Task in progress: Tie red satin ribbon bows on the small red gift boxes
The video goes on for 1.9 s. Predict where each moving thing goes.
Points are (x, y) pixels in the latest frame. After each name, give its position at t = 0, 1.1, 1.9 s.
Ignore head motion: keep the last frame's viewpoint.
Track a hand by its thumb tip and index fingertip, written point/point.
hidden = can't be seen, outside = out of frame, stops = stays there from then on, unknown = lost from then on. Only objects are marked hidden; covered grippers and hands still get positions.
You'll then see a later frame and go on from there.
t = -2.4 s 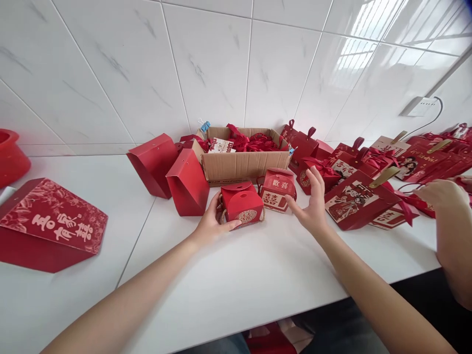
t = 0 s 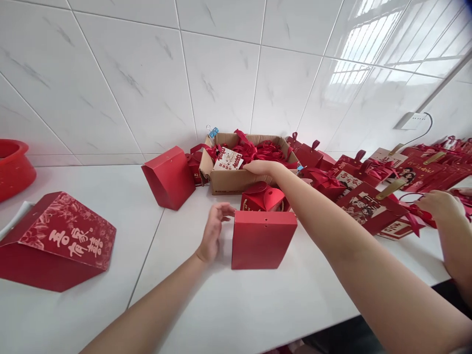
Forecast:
left hand: (221, 219)/(231, 207) (221, 208)/(207, 188) (219, 208)/(208, 189)

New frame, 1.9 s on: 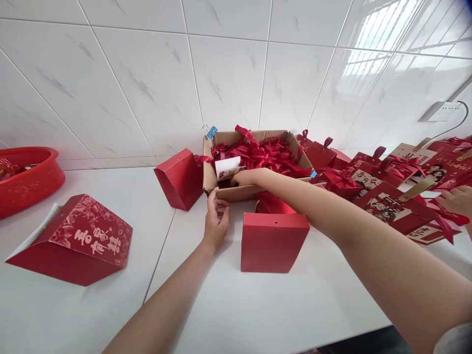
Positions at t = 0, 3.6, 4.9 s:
right hand: (240, 190)/(233, 190) (216, 198)/(213, 194) (237, 126)/(236, 128)

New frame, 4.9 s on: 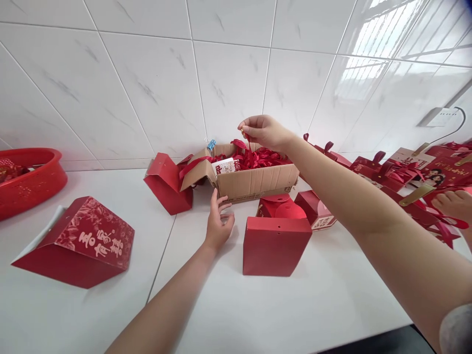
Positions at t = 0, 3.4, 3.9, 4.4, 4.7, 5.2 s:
plain red tapered gift box: (274, 246) (274, 246) (274, 246) (273, 251) (270, 254) (272, 260)
small gold fastener: (243, 133) (246, 215) stops
left hand: (233, 215)/(216, 190) (235, 216)/(230, 203) (233, 208)/(232, 204) (267, 236)/(249, 211) (263, 240)/(247, 214) (265, 241)/(261, 241)
right hand: (241, 131)/(239, 132) (220, 158)/(230, 165) (269, 138)/(270, 145) (290, 230)/(292, 222) (287, 244)/(289, 227) (289, 243)/(290, 237)

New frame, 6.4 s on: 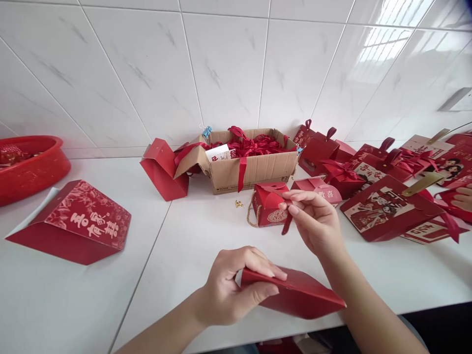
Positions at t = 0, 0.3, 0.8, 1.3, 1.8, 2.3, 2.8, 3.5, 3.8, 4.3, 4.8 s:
plain red tapered gift box: (295, 293) (277, 276) (270, 266) (269, 264) (263, 282) (262, 284) (262, 283) (261, 283) (260, 286) (259, 286) (262, 289)
dark red handle strap: (288, 222) (324, 190) (301, 220) (303, 217) (272, 198) (272, 197) (270, 196) (270, 197) (269, 252) (256, 237) (263, 237)
left hand: (277, 293)/(278, 284) (262, 264)/(265, 261) (258, 253)/(259, 249) (260, 250)/(256, 236) (257, 230)/(251, 232) (256, 229)/(254, 232) (254, 229)/(251, 227) (256, 229)/(253, 230) (255, 227)/(253, 229) (255, 226)/(252, 229) (257, 229)/(255, 231)
right hand: (291, 208)/(295, 200) (318, 195)/(322, 181) (288, 223)/(290, 217) (285, 228)/(283, 220) (270, 222)/(268, 233) (268, 221)/(267, 228) (267, 222)/(266, 226) (268, 222)/(266, 223) (274, 226)/(263, 230) (263, 243)/(260, 224) (269, 229)/(261, 226)

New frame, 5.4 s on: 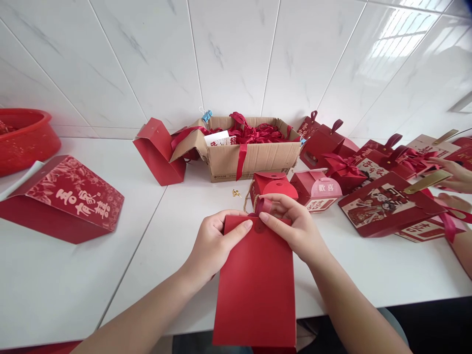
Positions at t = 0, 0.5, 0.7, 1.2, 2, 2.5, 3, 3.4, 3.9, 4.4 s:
plain red tapered gift box: (256, 282) (257, 283) (256, 283) (251, 281) (251, 278) (254, 277) (310, 229) (316, 246) (285, 224) (280, 231)
dark red handle strap: (260, 210) (261, 209) (263, 208) (259, 207) (257, 206) (259, 205) (343, 168) (347, 167) (316, 175) (306, 183)
small gold fastener: (236, 193) (236, 193) (236, 193) (236, 193) (236, 193) (236, 193) (236, 193) (236, 192) (242, 181) (289, 198)
left hand: (254, 218)/(253, 223) (255, 220)/(254, 224) (258, 223)/(253, 223) (252, 219)/(246, 224) (253, 217)/(244, 220) (254, 216)/(245, 219) (228, 194)/(227, 192) (236, 198)/(236, 195) (244, 180)/(240, 181) (287, 200)/(279, 192)
right hand: (261, 214)/(260, 200) (263, 212)/(265, 202) (261, 214)/(264, 204) (259, 212)/(256, 209) (253, 220)/(260, 229) (254, 218)/(256, 227) (332, 179)/(324, 184) (339, 180)/(333, 183) (305, 184)/(309, 191) (294, 194)/(297, 204)

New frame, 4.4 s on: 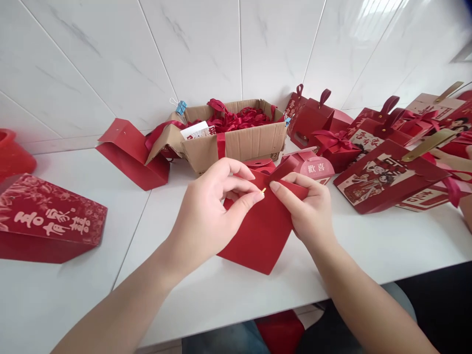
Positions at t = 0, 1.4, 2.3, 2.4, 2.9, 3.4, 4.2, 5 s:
plain red tapered gift box: (260, 228) (262, 227) (278, 236) (294, 237) (289, 228) (251, 225) (248, 217) (250, 216)
dark red handle strap: (285, 170) (275, 183) (292, 250) (295, 261) (291, 253) (278, 219) (263, 193) (259, 187)
small gold fastener: (263, 191) (255, 196) (264, 218) (267, 222) (263, 218) (255, 209) hidden hidden
left hand: (262, 193)/(252, 185) (253, 199)/(242, 197) (252, 228)/(262, 233) (247, 236)/(262, 240) (241, 236)/(256, 235) (251, 212)/(256, 218) (248, 187)/(246, 189) (251, 190)/(258, 190)
right hand: (272, 184)/(278, 195) (264, 197)/(265, 204) (270, 232)/(268, 224) (273, 239)/(268, 227) (262, 240)/(264, 213) (262, 220)/(257, 203) (258, 197)/(250, 186) (257, 195)/(265, 173)

